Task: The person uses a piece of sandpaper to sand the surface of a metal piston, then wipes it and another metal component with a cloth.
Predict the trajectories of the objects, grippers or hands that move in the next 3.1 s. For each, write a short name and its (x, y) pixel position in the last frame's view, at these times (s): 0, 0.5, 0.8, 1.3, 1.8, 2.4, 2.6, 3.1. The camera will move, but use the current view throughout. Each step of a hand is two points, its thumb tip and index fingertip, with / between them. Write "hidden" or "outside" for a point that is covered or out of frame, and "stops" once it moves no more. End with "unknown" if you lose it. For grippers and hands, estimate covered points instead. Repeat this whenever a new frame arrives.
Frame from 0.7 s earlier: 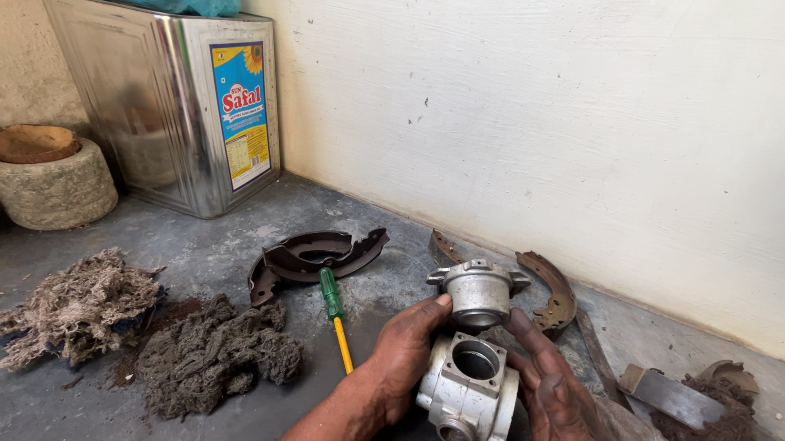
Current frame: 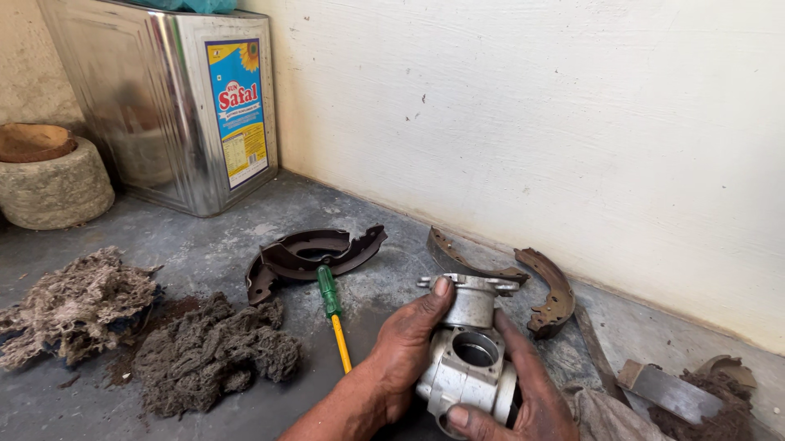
flanged cylindrical metal cap: (470, 299) (469, 297) (440, 278) (474, 290) (494, 312) stops
left hand: (439, 278)/(475, 310) (450, 283)/(479, 319) (409, 265)/(467, 294) (441, 278)/(476, 306) (470, 310)/(482, 309) (455, 303)/(479, 301) (452, 304)/(472, 301) (481, 329)/(477, 309)
right hand: (460, 398)/(495, 315) (470, 392)/(526, 315) (468, 383)/(530, 313) (469, 380)/(526, 314) (473, 383)/(507, 308) (481, 377)/(518, 316) (480, 377)/(524, 317) (481, 381)/(500, 318)

